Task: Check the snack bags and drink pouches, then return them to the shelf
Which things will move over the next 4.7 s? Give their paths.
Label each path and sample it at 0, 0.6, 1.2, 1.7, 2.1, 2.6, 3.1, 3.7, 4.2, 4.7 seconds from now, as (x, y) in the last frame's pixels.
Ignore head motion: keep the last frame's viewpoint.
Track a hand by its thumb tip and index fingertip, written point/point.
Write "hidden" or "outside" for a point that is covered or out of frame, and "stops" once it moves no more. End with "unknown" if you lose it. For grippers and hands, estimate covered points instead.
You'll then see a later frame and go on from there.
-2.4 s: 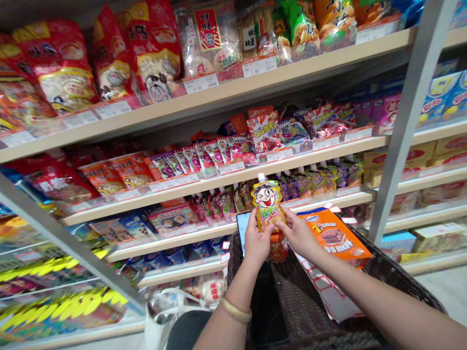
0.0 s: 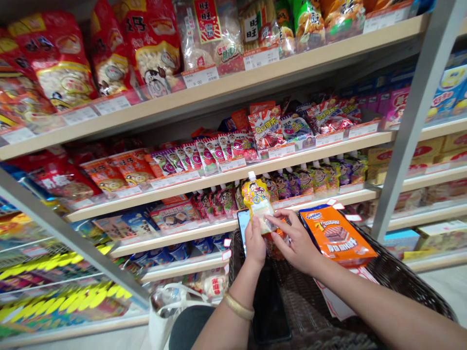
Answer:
yellow cartoon-face drink pouch: (258, 202) (258, 202) (259, 202) (259, 201) (263, 203) (277, 204) (278, 214) (277, 219) (277, 219) (265, 201)
right hand: (273, 233)/(264, 217) (275, 233)/(265, 214) (275, 233)/(265, 213) (275, 233)/(266, 214) (274, 226)/(268, 208) (280, 221)/(273, 211) (287, 221)/(285, 201) (288, 227)/(288, 214) (288, 227)/(288, 211) (279, 198)/(266, 195)

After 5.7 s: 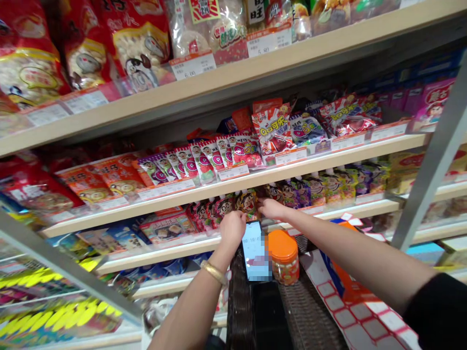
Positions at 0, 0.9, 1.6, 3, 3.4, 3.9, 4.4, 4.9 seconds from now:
yellow cartoon-face drink pouch: hidden (275, 199) (273, 205) (281, 217) stops
left hand: (245, 214)/(245, 221) (264, 203)/(266, 195) (269, 211)/(265, 202) (286, 246)/(271, 218) stops
right hand: (251, 209)/(252, 204) (282, 196)/(283, 197) (298, 204)/(283, 199) (284, 239)/(279, 224) (285, 240)/(280, 223) (286, 239)/(281, 226) stops

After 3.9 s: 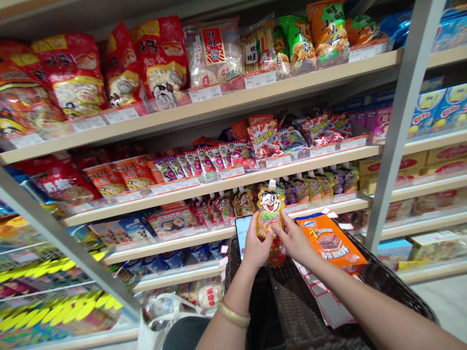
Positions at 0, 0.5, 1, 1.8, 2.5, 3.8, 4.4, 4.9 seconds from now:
yellow cartoon-face drink pouch: (270, 209) (270, 209) (272, 209) (262, 209) (255, 212) (259, 210) (272, 208) (274, 222)
left hand: (273, 231)/(262, 211) (273, 231)/(262, 211) (272, 231)/(260, 211) (266, 223)/(265, 213) (246, 219)/(257, 220) (254, 223)/(262, 217) (274, 230)/(259, 209) (278, 230)/(267, 216)
right hand: (272, 225)/(269, 216) (272, 225)/(270, 216) (273, 225)/(272, 217) (272, 231)/(267, 216) (269, 244)/(258, 228) (271, 237)/(265, 219) (279, 221)/(274, 224) (284, 226)/(278, 213)

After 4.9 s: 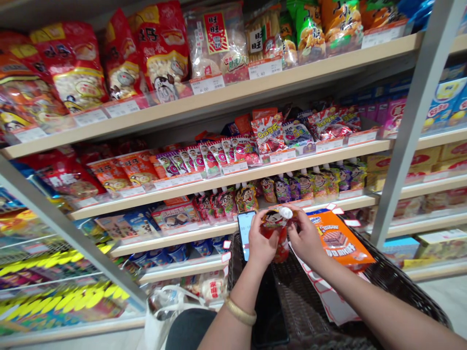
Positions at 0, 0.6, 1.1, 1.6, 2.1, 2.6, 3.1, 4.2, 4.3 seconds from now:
yellow cartoon-face drink pouch: (277, 218) (277, 222) (275, 218) (263, 196) (259, 196) (260, 197) hidden hidden hidden
left hand: (281, 226)/(271, 212) (281, 224)/(272, 217) (277, 224)/(272, 216) (260, 201)/(259, 190) (257, 204)/(253, 210) (259, 204)/(258, 209) (260, 204)/(259, 208) unknown
right hand: (288, 222)/(281, 208) (291, 228)/(286, 218) (285, 220)/(282, 203) (273, 191)/(264, 190) (264, 192)/(261, 193) (259, 203)/(260, 199) (258, 204)/(259, 200) (269, 197)/(265, 192) (272, 197)/(265, 193)

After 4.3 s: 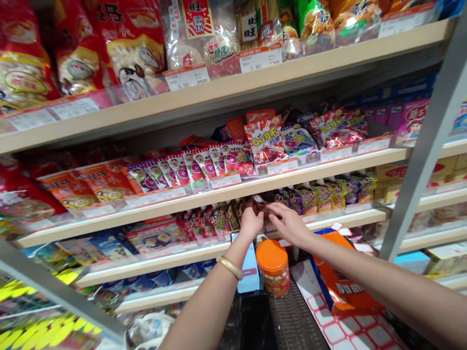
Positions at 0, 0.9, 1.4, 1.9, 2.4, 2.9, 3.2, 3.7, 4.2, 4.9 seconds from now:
yellow cartoon-face drink pouch: (260, 207) (274, 235) (265, 232) (267, 233) (268, 230) (267, 230) (267, 230) (274, 229) (265, 229) (257, 231)
left hand: (262, 213)/(259, 199) (271, 241)/(274, 234) (264, 244)/(265, 234) (278, 263)/(268, 233) (280, 267)/(266, 233) (278, 265)/(262, 232) (279, 265)/(263, 232) (278, 261)/(264, 234) (263, 251)/(260, 238) (254, 247)/(259, 242)
right hand: (271, 215)/(262, 209) (288, 232)/(284, 214) (271, 255)/(268, 237) unknown

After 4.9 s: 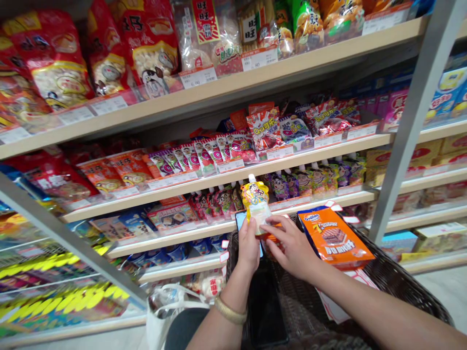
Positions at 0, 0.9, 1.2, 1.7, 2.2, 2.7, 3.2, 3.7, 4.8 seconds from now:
yellow cartoon-face drink pouch: (257, 204) (258, 205) (258, 205) (258, 204) (266, 203) (265, 205) (267, 214) stops
left hand: (254, 216)/(258, 214) (254, 217)/(259, 214) (254, 217)/(259, 214) (253, 217)/(260, 214) (267, 223)/(261, 208) (270, 223)/(257, 207) (269, 225)/(261, 216) (268, 224)/(262, 214) (265, 216)/(263, 208)
right hand: (270, 241)/(258, 228) (271, 239)/(261, 218) (271, 239)/(261, 218) (272, 238)/(263, 218) (272, 231)/(270, 211) (280, 226)/(273, 214) (280, 225)/(273, 217) (285, 223)/(287, 199) (280, 215)/(268, 205)

